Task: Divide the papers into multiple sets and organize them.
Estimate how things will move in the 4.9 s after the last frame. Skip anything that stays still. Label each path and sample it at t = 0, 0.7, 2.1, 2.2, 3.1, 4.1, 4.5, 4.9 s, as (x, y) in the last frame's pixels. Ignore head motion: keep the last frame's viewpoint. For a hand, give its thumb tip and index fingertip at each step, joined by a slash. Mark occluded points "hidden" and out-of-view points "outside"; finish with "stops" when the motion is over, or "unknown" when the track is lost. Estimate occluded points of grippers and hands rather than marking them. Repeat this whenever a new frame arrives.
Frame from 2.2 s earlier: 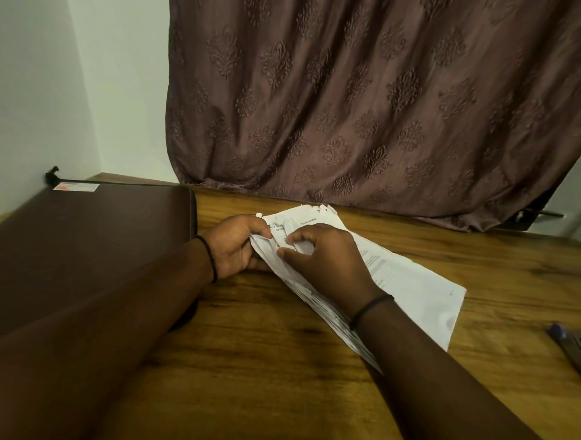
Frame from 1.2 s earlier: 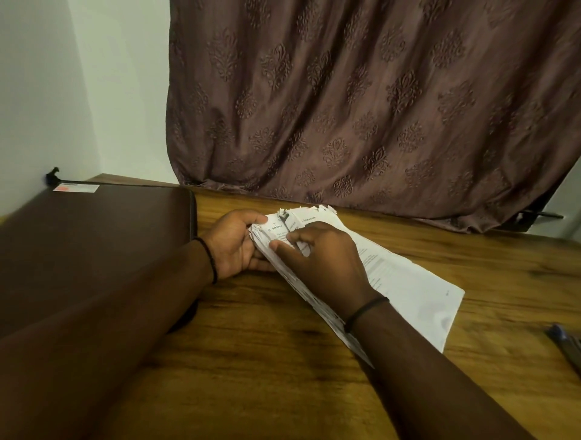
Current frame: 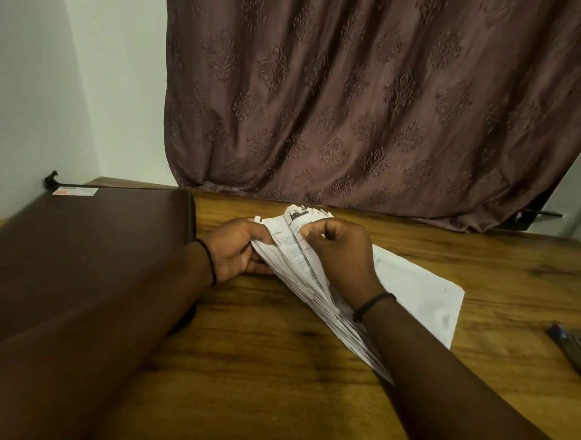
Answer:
stack of printed papers: (374, 286) (375, 285) (322, 225) (307, 211) (316, 283) (335, 295) (338, 295) (340, 296)
stack of printed papers with title page: hidden hidden (446, 182) (481, 188) (483, 325) stops
left hand: (275, 245)/(291, 234) (284, 244)/(290, 230) (289, 197)/(283, 195) (271, 182)/(266, 174) (252, 218)/(277, 224) (240, 206)/(281, 220) (256, 224)/(277, 227) (253, 219)/(278, 227)
right hand: (303, 227)/(300, 233) (300, 241)/(299, 254) (401, 164)/(408, 125) (381, 186)/(384, 145) (282, 202)/(273, 207) (298, 228)/(292, 192) (254, 227)/(272, 198) (290, 232)/(271, 226)

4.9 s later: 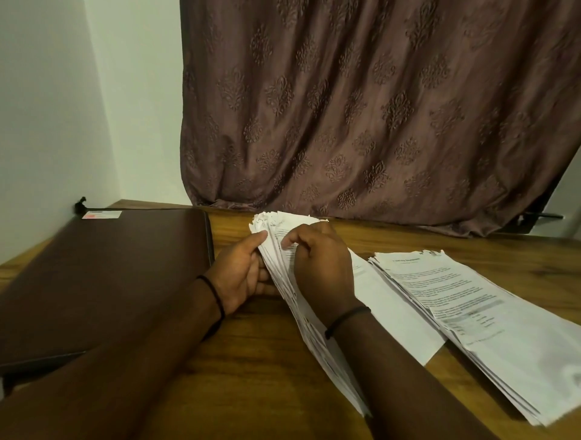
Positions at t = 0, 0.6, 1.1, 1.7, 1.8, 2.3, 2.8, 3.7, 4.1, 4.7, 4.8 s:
stack of printed papers: (352, 301) (356, 301) (354, 299) (351, 304) (351, 304) (354, 304) (354, 305) (382, 307) (383, 302) (373, 339) (373, 339)
stack of printed papers with title page: (486, 325) (486, 325) (486, 325) (486, 325) (486, 325) (486, 325) (486, 325) (486, 325) (486, 325) (486, 325) (515, 318)
thin set of printed papers: hidden hidden hidden hidden hidden hidden hidden (293, 258) (297, 178) (311, 138) (328, 186)
left hand: (268, 234)/(291, 240) (263, 228)/(290, 238) (260, 228)/(289, 237) (277, 243)/(289, 244) (275, 248)/(286, 242) (282, 257)/(274, 232) (282, 253)/(272, 228) (282, 245)/(285, 247) (265, 147)/(260, 165) (263, 51)/(256, 91) (280, 99)/(274, 119)
right hand: (304, 244)/(285, 239) (308, 243)/(293, 237) (289, 237)/(291, 256) (298, 232)/(299, 246) (304, 230)/(302, 243) (297, 234)/(299, 240) (303, 236)/(309, 257) (316, 246)/(321, 229) (309, 255)/(300, 235) (395, 240)/(391, 245) (411, 262)/(421, 258)

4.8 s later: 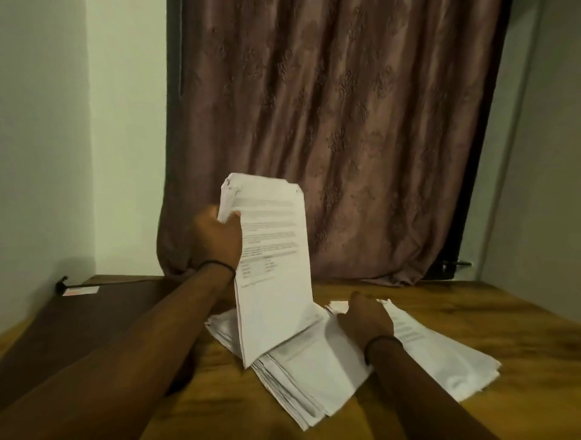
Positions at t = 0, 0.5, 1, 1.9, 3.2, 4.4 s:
stack of printed papers: (300, 363) (300, 363) (300, 363) (291, 350) (301, 345) (302, 342)
stack of printed papers with title page: (431, 349) (405, 328) (297, 264) (439, 346) (400, 349) (400, 349)
thin set of printed papers: (270, 259) (276, 292) hidden hidden hidden hidden
left hand: (235, 206)/(232, 217) (243, 244)/(239, 242) (263, 235)/(283, 238) (249, 292)/(240, 296) (229, 301)/(240, 308) (236, 306)/(246, 305)
right hand: (342, 309)/(350, 306) (368, 294)/(368, 290) (273, 269)/(284, 263) (363, 326)/(365, 328) (246, 318)/(245, 289) (264, 315)/(248, 309)

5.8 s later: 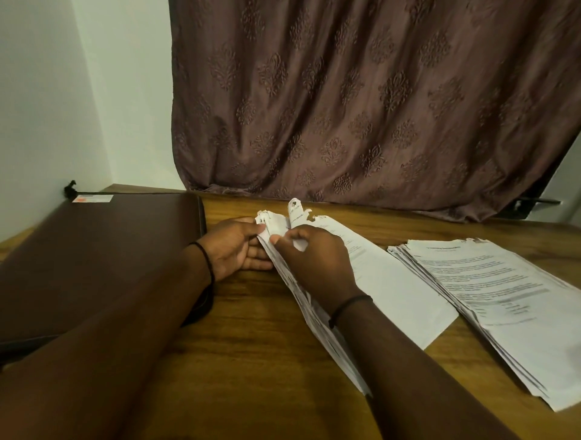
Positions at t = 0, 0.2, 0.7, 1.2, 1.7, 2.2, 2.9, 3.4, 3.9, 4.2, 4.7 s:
stack of printed papers: (361, 289) (360, 288) (362, 289) (363, 288) (364, 288) (363, 286) (370, 296) (419, 288) (385, 288) (392, 342) (392, 342)
stack of printed papers with title page: (497, 308) (497, 308) (497, 308) (497, 308) (497, 308) (497, 308) (497, 308) (497, 308) (497, 308) (497, 308) (526, 295)
printed paper sheet: hidden hidden hidden hidden hidden hidden hidden (300, 241) (283, 86) (342, 112) (350, 219)
left hand: (266, 227)/(278, 227) (271, 236)/(278, 226) (252, 212)/(276, 229) (268, 213)/(279, 226) (272, 231)/(276, 230) (268, 238)/(277, 227) (259, 218)/(255, 227) (279, 199)/(273, 215) (256, 15)/(247, 48) outside/(281, 35) (299, 130)/(295, 138)
right hand: (276, 231)/(285, 232) (280, 240)/(283, 245) (313, 228)/(305, 212) (270, 241)/(279, 240) (310, 226)/(314, 228) (291, 235)/(287, 236) (318, 225)/(313, 234) (329, 226)/(337, 183) (291, 231)/(291, 248) (416, 249)/(415, 251) (456, 293)/(466, 285)

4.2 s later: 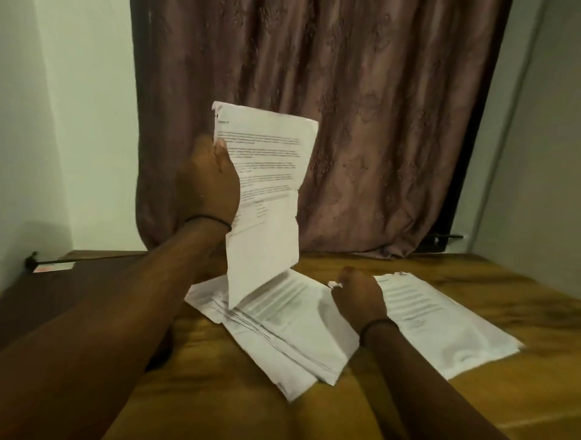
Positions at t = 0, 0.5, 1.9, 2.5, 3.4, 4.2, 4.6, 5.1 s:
stack of printed papers with title page: (431, 319) (434, 314) (286, 266) (311, 232) (309, 255) (302, 228) (306, 231) (318, 234)
printed paper sheet: (263, 195) (285, 266) hidden hidden hidden hidden hidden hidden
left hand: (222, 135)/(218, 150) (239, 203)/(238, 207) (286, 213)/(291, 226) (281, 183)/(289, 181) (269, 231)/(274, 228) (272, 254)/(273, 243) (273, 264)/(275, 254) (300, 156)/(302, 153)
right hand: (338, 285)/(339, 287) (372, 317)/(381, 310) (269, 291)/(268, 284) (350, 221)/(351, 210) (335, 245)/(335, 234) (322, 259)/(323, 251) (323, 271)/(325, 256) (361, 180)/(365, 172)

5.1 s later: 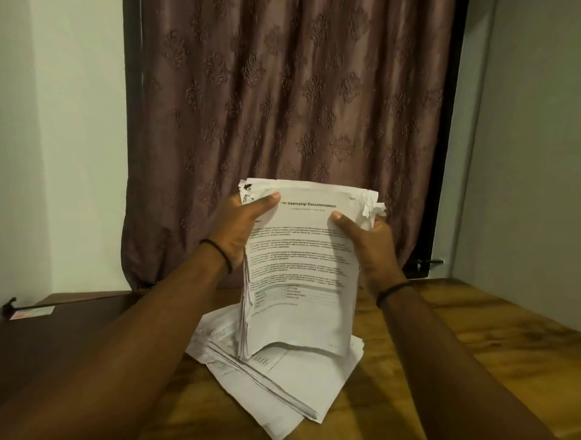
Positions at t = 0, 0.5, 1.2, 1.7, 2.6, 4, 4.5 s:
stack of printed papers with title page: (301, 268) (298, 294) (295, 273) (295, 280) (325, 350) (337, 289) (356, 283)
left hand: (279, 199)/(280, 196) (285, 232)/(286, 226) (252, 222)/(261, 219) (266, 249)/(274, 246) (273, 326)/(277, 319) (285, 258)/(290, 249) (330, 313)/(328, 306)
right hand: (334, 218)/(338, 211) (282, 224)/(283, 205) (332, 281)/(332, 274) (334, 271)/(333, 263) (312, 304)/(321, 311) (366, 271)/(371, 264) (391, 322)/(389, 317)

